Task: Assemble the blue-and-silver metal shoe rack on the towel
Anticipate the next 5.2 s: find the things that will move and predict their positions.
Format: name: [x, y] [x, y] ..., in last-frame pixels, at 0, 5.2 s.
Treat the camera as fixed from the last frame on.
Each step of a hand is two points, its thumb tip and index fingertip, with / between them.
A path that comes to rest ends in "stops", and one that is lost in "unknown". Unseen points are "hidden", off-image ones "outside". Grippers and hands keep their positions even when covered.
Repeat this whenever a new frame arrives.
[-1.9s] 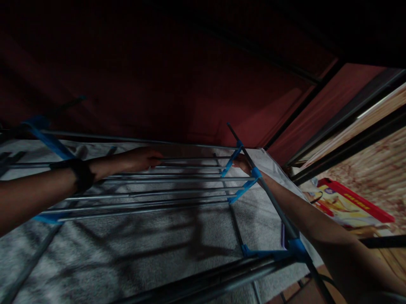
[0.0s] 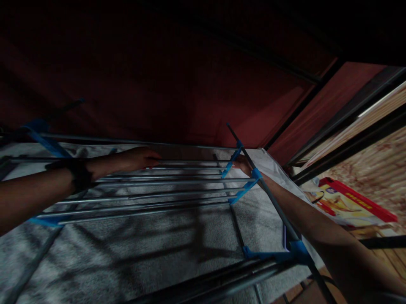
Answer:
silver metal rod: [130, 161] [170, 161]
left hand: [159, 164]/[160, 165] [62, 163]/[74, 152]

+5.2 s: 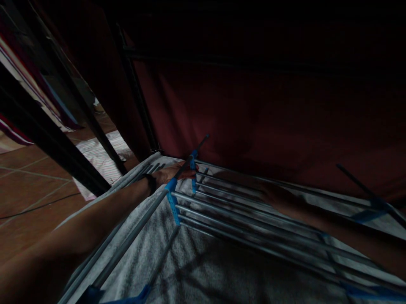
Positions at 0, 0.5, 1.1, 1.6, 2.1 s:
blue-and-silver metal shoe rack: [260, 232] [249, 231] [249, 232] [248, 233] hidden
right hand: [261, 196]/[252, 186] [198, 177]/[195, 171] [194, 175]/[191, 169] [192, 173]/[191, 171] unknown

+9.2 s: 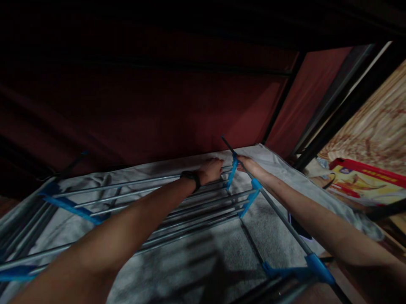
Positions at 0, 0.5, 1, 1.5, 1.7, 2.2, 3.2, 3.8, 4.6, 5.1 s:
blue-and-silver metal shoe rack: [171, 224] [173, 222] [166, 226] [168, 226] [168, 227] [166, 238] [164, 230] [166, 229] [166, 229] [164, 234]
silver metal rod: hidden [151, 176] [144, 179] [141, 178] [141, 178] [159, 180] [141, 180] [140, 180] [141, 182] [155, 177]

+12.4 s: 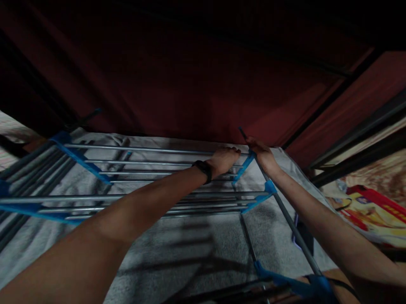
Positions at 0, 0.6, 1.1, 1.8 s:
right hand: [250, 147]/[246, 144] [251, 151]/[248, 153] [249, 151]/[246, 152] [248, 150]/[245, 154]

